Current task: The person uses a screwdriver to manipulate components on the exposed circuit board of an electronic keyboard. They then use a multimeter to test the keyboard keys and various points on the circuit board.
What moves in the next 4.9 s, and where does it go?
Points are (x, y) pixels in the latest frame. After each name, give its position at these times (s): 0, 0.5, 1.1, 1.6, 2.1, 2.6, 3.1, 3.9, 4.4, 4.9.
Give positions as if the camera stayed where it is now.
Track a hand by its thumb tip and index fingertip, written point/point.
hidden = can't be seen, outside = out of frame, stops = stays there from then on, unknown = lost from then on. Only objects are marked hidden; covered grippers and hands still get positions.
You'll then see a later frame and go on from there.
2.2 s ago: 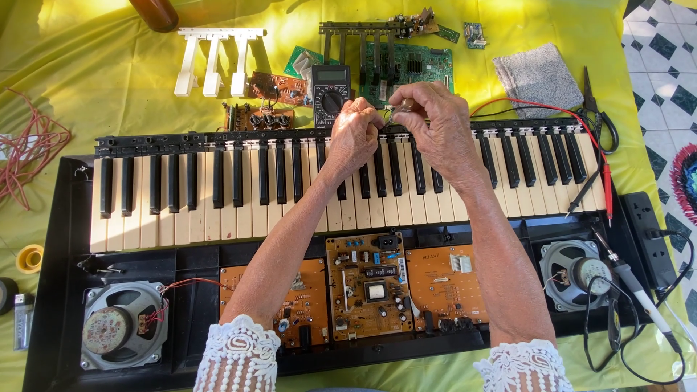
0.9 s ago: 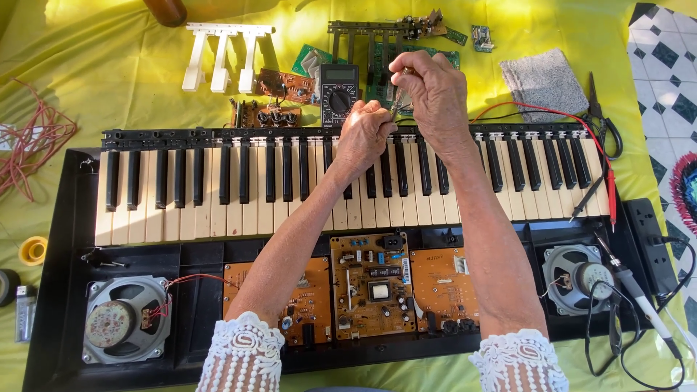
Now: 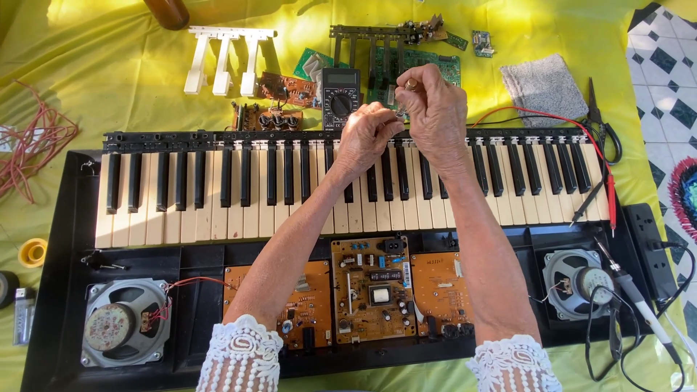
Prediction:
small clear-handled screwdriver: (405, 100) (410, 106) (402, 103) (420, 109) (410, 101) (391, 85) (401, 99) (410, 116) (481, 168) (518, 181)
left hand: (405, 124)/(395, 129) (404, 121)/(385, 132) (397, 120)/(390, 129) (407, 130)/(401, 131) (395, 119)/(388, 135) (393, 114)/(392, 125) (389, 118)/(388, 129) (403, 138)/(395, 134) (385, 129)/(393, 138) (391, 131)/(391, 137)
right hand: (396, 85)/(404, 84) (395, 99)/(416, 95) (402, 97)/(402, 97) (425, 105)/(435, 106) (402, 88)/(408, 88) (381, 86)/(392, 80) (397, 94)/(400, 86) (406, 110)/(418, 115) (481, 149)/(502, 154) (527, 172)/(538, 177)

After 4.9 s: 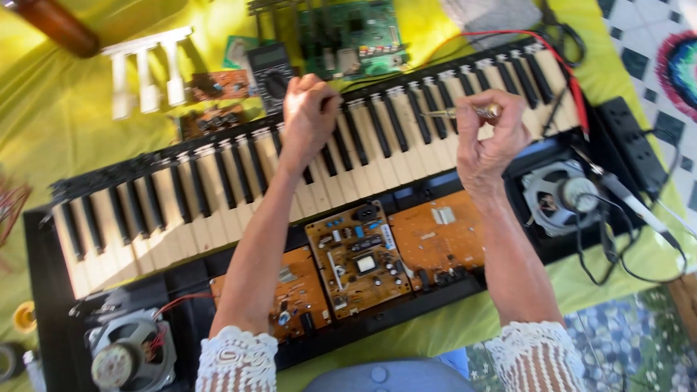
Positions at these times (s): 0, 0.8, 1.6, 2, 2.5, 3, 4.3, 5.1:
small clear-handled screwdriver: (460, 112) (483, 109) (493, 107) (500, 106) (498, 105) (488, 109) (485, 102) (534, 220)
left hand: (331, 97)/(333, 103) (326, 95)/(332, 104) (330, 95)/(335, 102) (334, 96)/(341, 102) (333, 97)/(340, 98) (331, 97)/(339, 101) (454, 196)/(461, 144) (451, 265)/(451, 205)
right hand: (465, 100)/(479, 102) (487, 93)/(492, 90) (499, 91)/(500, 91) (506, 85)/(508, 87) (503, 84)/(510, 85) (482, 98)/(483, 96) (470, 97)/(481, 98) (532, 210)/(535, 209)

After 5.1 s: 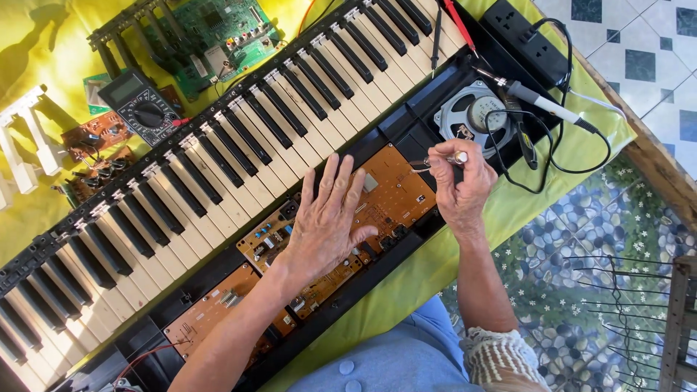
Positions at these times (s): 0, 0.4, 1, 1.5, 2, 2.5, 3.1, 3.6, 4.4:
small clear-handled screwdriver: (439, 161) (432, 168) (427, 149) (462, 182) (463, 191) (462, 195) (464, 199) (471, 186) (444, 205)
left hand: (382, 232)/(363, 173) (377, 245)/(359, 193) (374, 245)/(359, 195) (410, 203)/(411, 190) (410, 204)/(404, 200) (432, 198)/(432, 198) (440, 201)/(432, 206) (453, 203)/(447, 198) (454, 196)/(444, 197)
right hand: (433, 152)/(438, 149) (431, 160)/(437, 162) (423, 146)/(425, 146) (456, 170)/(465, 170) (456, 181)/(465, 183) (455, 186)/(463, 186) (453, 193)/(463, 192) (461, 173)/(476, 176) (498, 176)/(481, 190)

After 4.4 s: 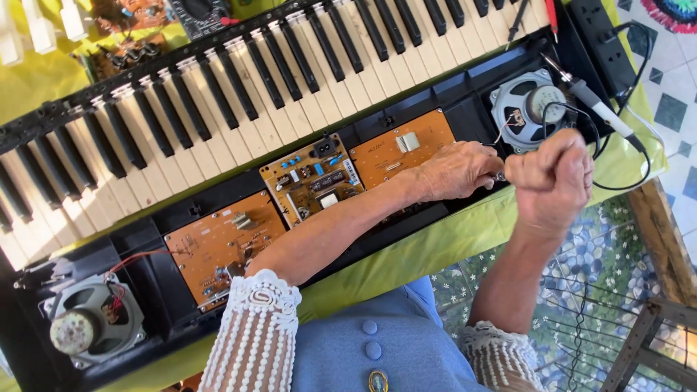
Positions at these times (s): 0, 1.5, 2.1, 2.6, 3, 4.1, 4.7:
small clear-handled screwdriver: (504, 175) (495, 189) (482, 191) (503, 181) (510, 178) (507, 173) (537, 190)
left hand: (493, 179)/(483, 177) (478, 170)/(473, 177) (481, 169)/(478, 175) (478, 169)/(470, 178) (478, 171)/(471, 176) (483, 180)/(486, 175) (483, 169)/(479, 174)
right hand: (579, 156)/(549, 168) (502, 187)/(522, 170) (500, 193)/(517, 175) (518, 180)/(527, 162) (521, 169)/(535, 158) (508, 161)/(529, 148) (556, 188)/(584, 178)

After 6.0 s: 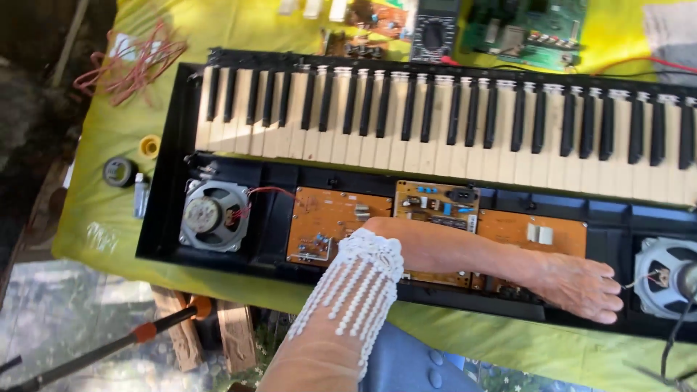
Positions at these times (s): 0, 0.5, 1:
left hand: (607, 306)/(600, 307) (610, 326)/(621, 322) (619, 317)/(621, 318)

